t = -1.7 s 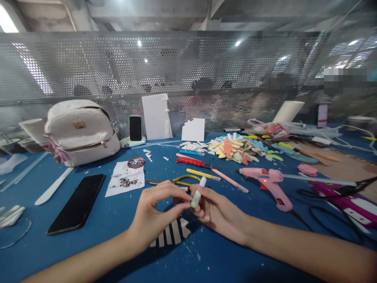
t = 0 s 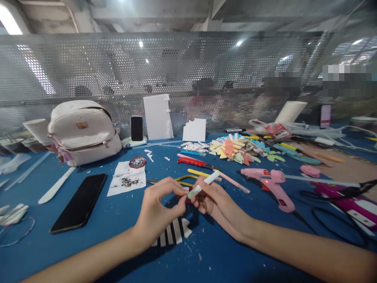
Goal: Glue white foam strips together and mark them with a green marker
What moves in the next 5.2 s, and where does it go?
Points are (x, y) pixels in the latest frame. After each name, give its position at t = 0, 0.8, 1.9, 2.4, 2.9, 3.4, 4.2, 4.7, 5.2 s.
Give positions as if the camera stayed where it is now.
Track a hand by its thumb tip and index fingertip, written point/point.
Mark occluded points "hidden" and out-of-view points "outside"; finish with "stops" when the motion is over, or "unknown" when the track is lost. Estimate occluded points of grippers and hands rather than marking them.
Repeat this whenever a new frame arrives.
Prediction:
left hand: (183, 194)/(187, 199) (183, 190)/(189, 192) (187, 194)/(191, 199) (185, 196)/(189, 200) (184, 189)/(188, 192) (186, 190)/(190, 191) (184, 191)/(186, 195) unknown

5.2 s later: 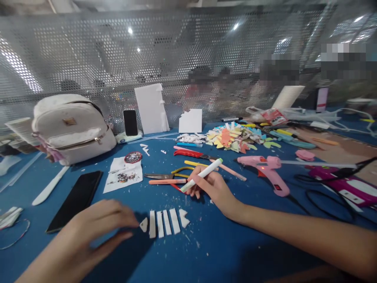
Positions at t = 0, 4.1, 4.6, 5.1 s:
white marker with green ends: (201, 175) (170, 201) (173, 196) (172, 205)
right hand: (192, 174)/(192, 183) (157, 207)/(164, 214) (159, 205)/(165, 212) (158, 214)/(167, 220)

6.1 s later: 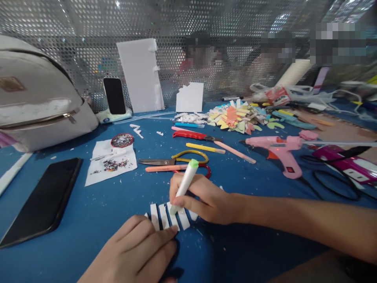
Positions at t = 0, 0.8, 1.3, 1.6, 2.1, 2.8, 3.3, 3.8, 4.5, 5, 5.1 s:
white marker with green ends: (185, 185) (187, 194) (187, 202) (183, 203) (186, 208) (183, 211) (173, 204) (174, 207) (180, 180) (176, 202) (175, 206)
left hand: (180, 271)/(179, 243) (173, 260)/(183, 236) unknown
right hand: (173, 201)/(177, 209) (176, 212)/(179, 216) (175, 223)/(171, 219) (169, 222)/(168, 216) (170, 227)/(171, 221) (167, 227)/(171, 224) (158, 218)/(166, 222) (159, 219)/(167, 226) (166, 197)/(169, 208) (157, 220)/(160, 219) (154, 227)/(159, 222)

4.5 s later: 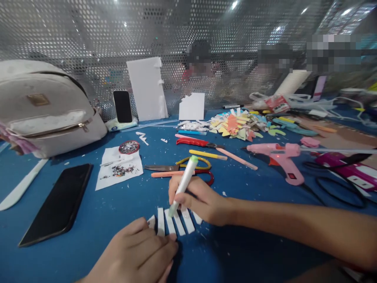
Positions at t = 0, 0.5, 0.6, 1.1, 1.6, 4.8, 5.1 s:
white marker with green ends: (184, 184) (180, 205) (179, 210) (166, 216) (173, 193) (197, 199) (197, 201)
right hand: (172, 199)/(175, 210) (163, 222)/(166, 222) (160, 229)/(164, 225) (151, 229)/(159, 231) (158, 211)/(161, 218) (187, 202)/(188, 214) (186, 206)/(187, 214)

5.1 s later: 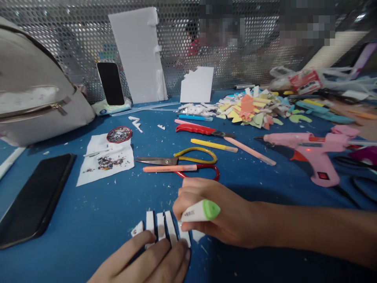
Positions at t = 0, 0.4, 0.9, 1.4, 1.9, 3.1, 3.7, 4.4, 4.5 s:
white marker with green ends: (199, 213) (203, 217) (206, 205) (206, 226) (203, 233) (200, 191) (200, 220) (200, 192) (204, 186)
right hand: (182, 226)/(184, 225) (179, 227)/(185, 227) (190, 225)/(188, 229) (190, 240)/(191, 235) (189, 239)/(190, 237) (190, 213)/(193, 224) (184, 235)/(192, 238) (188, 215)/(188, 224) (191, 213)/(189, 221)

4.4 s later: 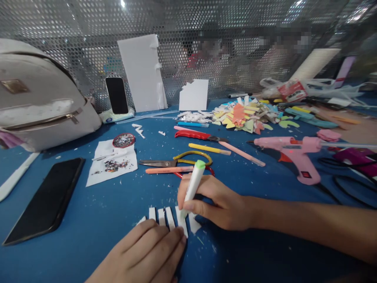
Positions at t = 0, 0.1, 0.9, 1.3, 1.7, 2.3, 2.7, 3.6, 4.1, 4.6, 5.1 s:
white marker with green ends: (194, 186) (197, 181) (194, 201) (193, 205) (197, 199) (192, 212) (195, 187) (198, 191) (193, 202) (197, 190) (198, 195)
left hand: (177, 269)/(187, 242) (178, 269)/(188, 242) (174, 256)/(185, 241) (174, 257)/(185, 239) (174, 262)/(185, 241) (176, 265)/(185, 241) (174, 261)/(185, 239) (178, 262)/(186, 237) (178, 263)/(187, 239) (176, 259)/(187, 238) (176, 256)/(187, 236)
right hand: (184, 205)/(184, 213) (186, 202)/(185, 211) (187, 221)/(189, 222) (184, 223)/(188, 224) (187, 216)/(185, 219) (181, 222)/(189, 228) (186, 206)/(187, 216) (186, 210)/(187, 218) (182, 220)/(183, 222) (185, 209)/(187, 218) (185, 215)/(186, 222)

